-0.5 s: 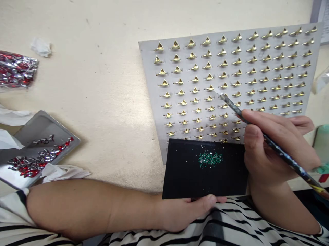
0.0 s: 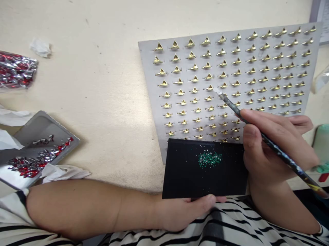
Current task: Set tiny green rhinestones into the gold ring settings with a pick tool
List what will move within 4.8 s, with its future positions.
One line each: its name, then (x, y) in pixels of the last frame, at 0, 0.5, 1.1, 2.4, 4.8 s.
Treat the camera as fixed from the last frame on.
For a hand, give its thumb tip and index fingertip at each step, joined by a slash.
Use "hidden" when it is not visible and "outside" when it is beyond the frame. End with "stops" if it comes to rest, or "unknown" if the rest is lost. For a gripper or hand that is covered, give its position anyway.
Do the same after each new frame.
right hand: (249, 131)/(244, 113) (244, 131)/(245, 114) (240, 131)/(244, 115) (247, 132)/(244, 113) unknown

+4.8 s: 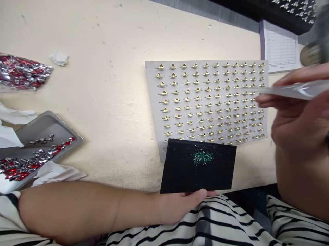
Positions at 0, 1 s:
clear plastic glue cone: (301, 91) (251, 97)
right hand: outside/(300, 71) (243, 97)/(220, 93)

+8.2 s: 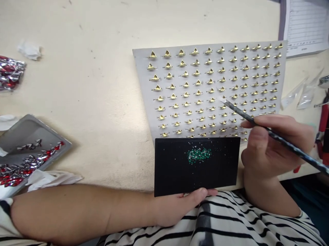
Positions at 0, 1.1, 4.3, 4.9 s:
dark wax pick pencil: hidden (263, 127) (273, 129) (267, 126)

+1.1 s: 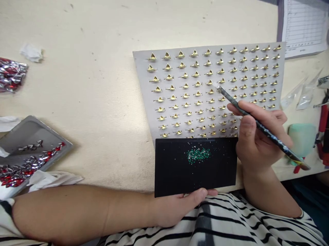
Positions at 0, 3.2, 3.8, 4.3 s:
dark wax pick pencil: (261, 127) (271, 129) (265, 127) (266, 127)

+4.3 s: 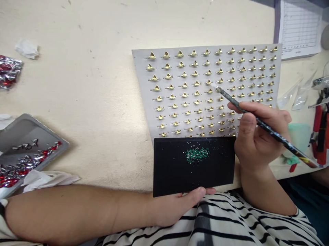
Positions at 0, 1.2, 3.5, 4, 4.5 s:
dark wax pick pencil: (263, 126) (261, 126) hidden hidden (284, 85)

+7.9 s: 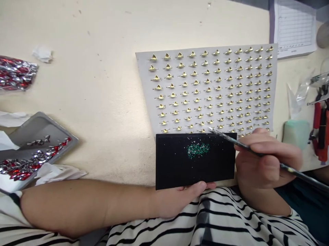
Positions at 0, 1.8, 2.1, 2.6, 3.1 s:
dark wax pick pencil: (270, 160) (267, 141) (259, 134) (252, 127) (245, 123)
right hand: (265, 159)/(252, 149) (258, 138)/(259, 122) (244, 126)/(243, 111) (239, 124)/(243, 108) (234, 123)/(239, 105)

